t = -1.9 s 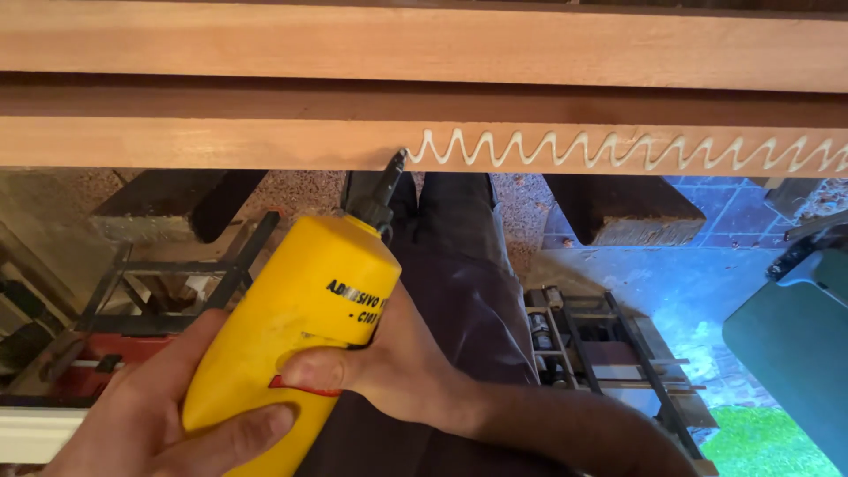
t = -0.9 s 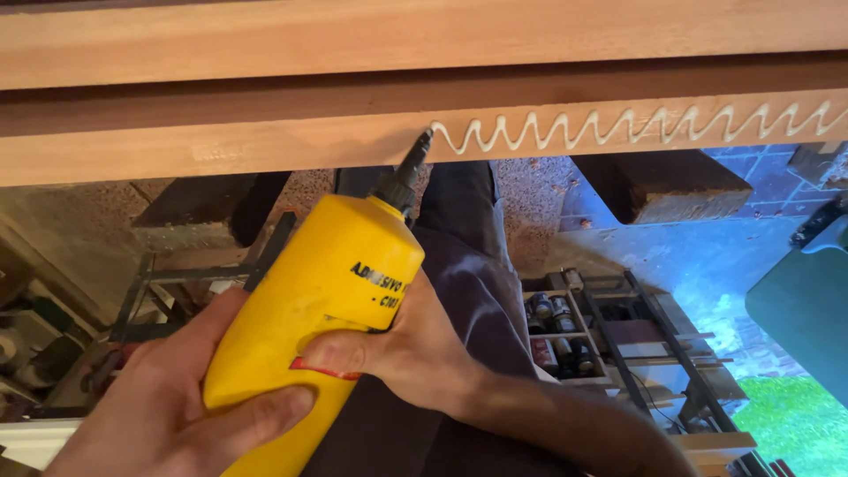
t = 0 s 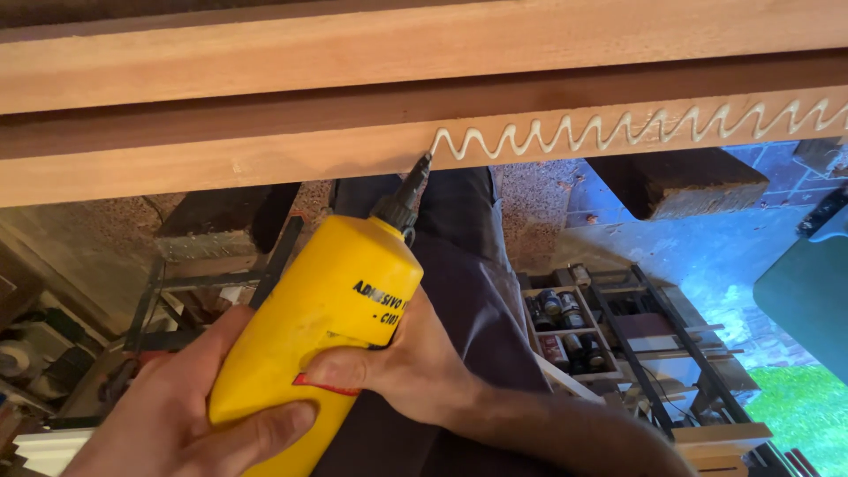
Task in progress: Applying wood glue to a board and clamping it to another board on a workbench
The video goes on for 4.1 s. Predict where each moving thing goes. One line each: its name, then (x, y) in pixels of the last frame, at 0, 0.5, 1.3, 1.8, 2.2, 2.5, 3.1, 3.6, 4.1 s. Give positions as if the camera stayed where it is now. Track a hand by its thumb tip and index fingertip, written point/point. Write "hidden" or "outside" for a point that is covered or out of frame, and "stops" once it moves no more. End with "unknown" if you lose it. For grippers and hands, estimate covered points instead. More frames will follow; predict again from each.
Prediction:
yellow glue bottle: (318, 344) (281, 333) (232, 337) (204, 355) (181, 360) (159, 352) (124, 359) (103, 367) (83, 367)
left hand: (342, 387)/(336, 329) (300, 388)/(297, 337) (232, 403)/(237, 338) (203, 408)/(203, 360) (182, 415)/(177, 371) (156, 406)/(166, 356) (126, 410)/(139, 357) (103, 421)/(108, 378) (85, 424)/(91, 379)
right hand: (320, 367)/(314, 293) (280, 354)/(281, 287) (216, 373)/(235, 309) (172, 387)/(196, 317) (142, 390)/(176, 321) (120, 386)/(159, 320) (72, 387)/(114, 324) (47, 396)/(98, 327) (14, 394)/(74, 329)

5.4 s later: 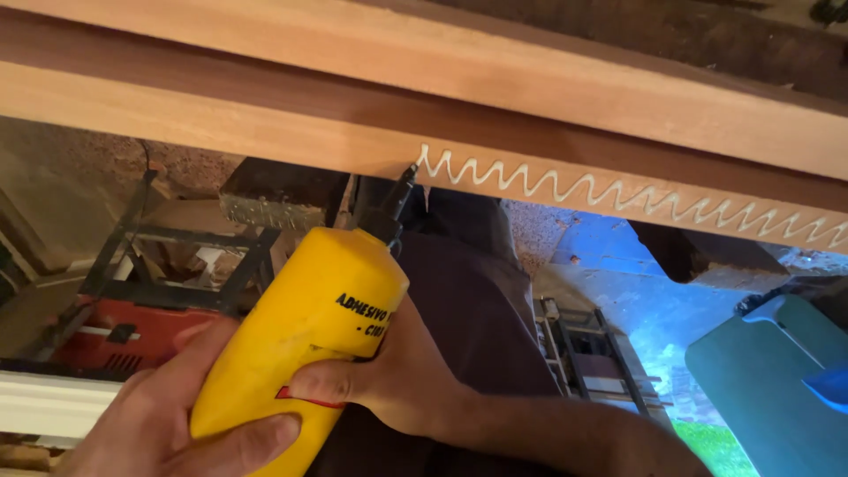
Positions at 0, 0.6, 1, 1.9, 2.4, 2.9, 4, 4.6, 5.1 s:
yellow glue bottle: (299, 354) (235, 318) (197, 326) (154, 310) (129, 312) (101, 327) (34, 330) (9, 333) (3, 327)
left hand: (296, 409)/(289, 377) (221, 393)/(217, 357) (184, 388)/(190, 333) (147, 380)/(141, 335) (124, 378)/(136, 325) (98, 387)/(106, 339) (74, 365)/(74, 319) (63, 373)/(72, 326) (13, 381)/(27, 333)
right hand: (300, 379)/(301, 302) (210, 361)/(228, 296) (174, 353)/(198, 294) (118, 339)/(147, 276) (89, 343)/(125, 280) (49, 355)/(93, 295) outside/(38, 290) outside/(31, 278) outside/(7, 275)

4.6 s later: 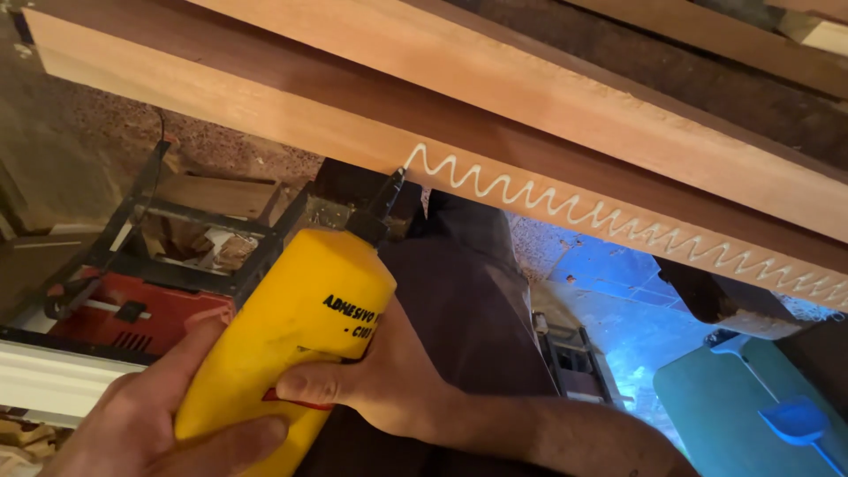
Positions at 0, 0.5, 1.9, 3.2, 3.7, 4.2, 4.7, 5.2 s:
yellow glue bottle: (284, 358) (249, 346) (138, 326) (69, 316) (44, 305) outside outside outside
left hand: (323, 397)/(305, 349) (251, 396)/(240, 347) (125, 378)/(128, 320) (58, 373)/(78, 309) (44, 363)/(32, 332) outside/(21, 301) outside outside
right hand: (295, 378)/(297, 306) (241, 371)/(253, 297) (113, 348)/(139, 283) (17, 338)/(63, 271) outside/(38, 263) outside outside outside

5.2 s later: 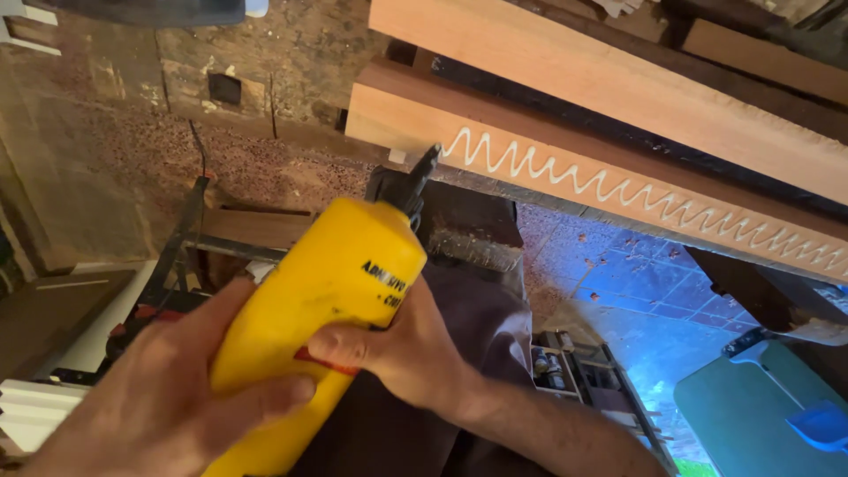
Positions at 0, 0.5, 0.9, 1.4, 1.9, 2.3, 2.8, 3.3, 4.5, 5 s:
yellow glue bottle: (314, 331) (283, 330) (260, 312) (230, 314) (212, 316) (221, 367) (277, 411) (345, 409) (57, 340) (65, 157)
left hand: (313, 378)/(294, 344) (289, 385)/(276, 337) (274, 373)/(257, 340) (250, 368)/(239, 333) (239, 371)/(229, 345) (253, 403)/(257, 352) (343, 418)/(252, 329) (375, 432)/(309, 348) (217, 288)/(89, 260) (186, 111)/(58, 136)
right hand: (318, 344)/(309, 285) (290, 346)/(286, 287) (270, 329)/(263, 272) (244, 325)/(243, 267) (232, 332)/(230, 276) (236, 369)/(233, 313) (292, 454)/(331, 335) (427, 447)/(417, 396) (361, 472)/(375, 421) (569, 311)/(567, 306)

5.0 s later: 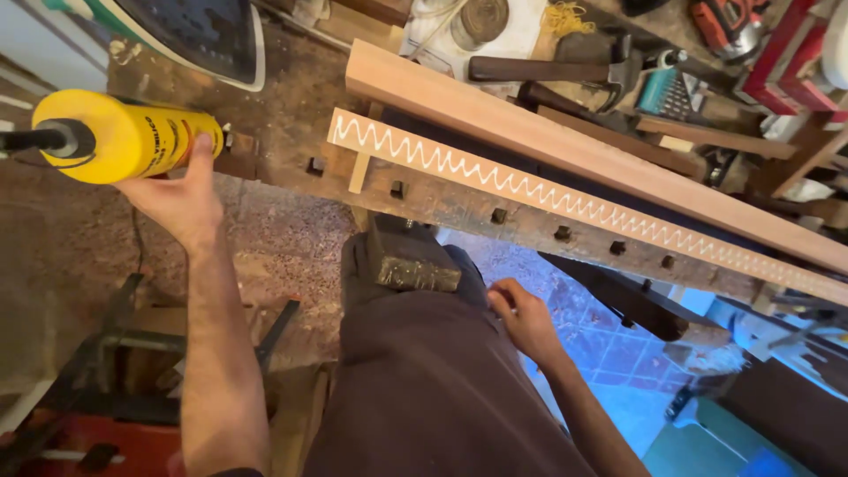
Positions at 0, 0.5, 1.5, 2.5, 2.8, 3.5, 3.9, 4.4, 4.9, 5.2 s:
yellow glue bottle: (126, 138) (170, 155) stops
left hand: (198, 137)/(103, 141) (383, 331)/(360, 331) (537, 270)/(515, 204) (471, 240)/(423, 173) (454, 232)/(400, 166) (442, 215)/(390, 144) (472, 228)/(427, 159) (492, 224)/(447, 155) (555, 247)/(512, 184) (592, 253)/(557, 196)
right hand: (491, 298)/(490, 299) (547, 330)/(541, 336) (573, 333)/(566, 332) (579, 323)/(569, 321) (576, 318)/(567, 316) (573, 320)/(564, 318) (571, 320)/(563, 318) (568, 322)/(558, 320) (577, 327)/(569, 327) (615, 316)/(605, 315)

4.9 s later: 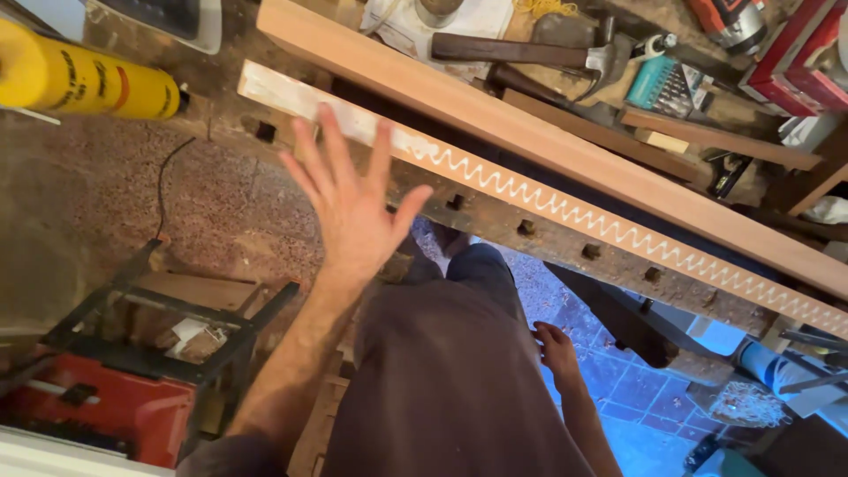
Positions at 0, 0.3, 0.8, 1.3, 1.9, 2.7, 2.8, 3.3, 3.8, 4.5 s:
left hand: (442, 200)/(388, 120) (486, 212)/(442, 139) (523, 228)/(474, 169) (505, 233)/(457, 174) (472, 210)/(410, 145) (443, 196)/(382, 131) (459, 195)/(406, 122) (362, 155)/(291, 86) (324, 144)/(246, 79) (430, 191)/(373, 110)
right hand: (539, 327)/(533, 326) (585, 321)/(576, 320) (615, 325)/(606, 326) (622, 321)/(615, 323) (617, 315)/(611, 319) (606, 315)/(599, 316) (606, 312)/(599, 312) (600, 310)/(593, 311) (596, 299)/(591, 300) (590, 299)/(584, 301)

